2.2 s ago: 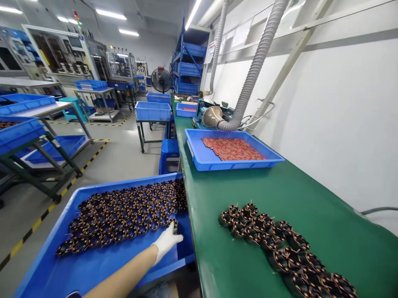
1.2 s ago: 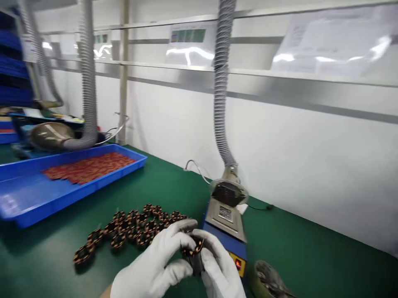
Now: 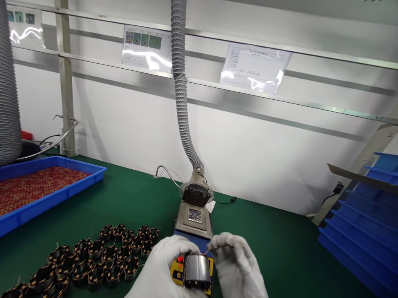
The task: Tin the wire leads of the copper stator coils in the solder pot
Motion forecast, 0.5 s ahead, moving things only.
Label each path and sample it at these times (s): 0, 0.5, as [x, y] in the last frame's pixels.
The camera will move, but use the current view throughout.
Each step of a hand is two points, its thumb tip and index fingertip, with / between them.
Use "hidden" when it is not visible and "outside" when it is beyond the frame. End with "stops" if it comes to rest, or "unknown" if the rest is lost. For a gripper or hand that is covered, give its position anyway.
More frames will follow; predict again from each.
black stator with copper coils: [197, 270] [180, 257]
left hand: [197, 289]/[198, 257] [165, 234]/[172, 246]
right hand: [231, 245]/[222, 240] [192, 263]/[179, 236]

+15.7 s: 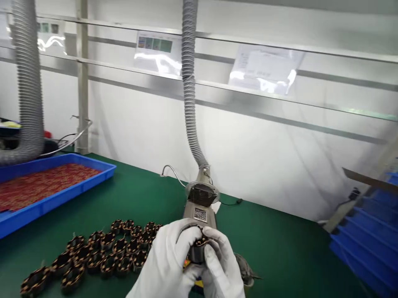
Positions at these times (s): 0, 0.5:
black stator with copper coils: [198, 248] [207, 279]
left hand: [197, 253]/[199, 229] [216, 290]/[212, 267]
right hand: [210, 243]/[203, 230] [251, 248]/[245, 254]

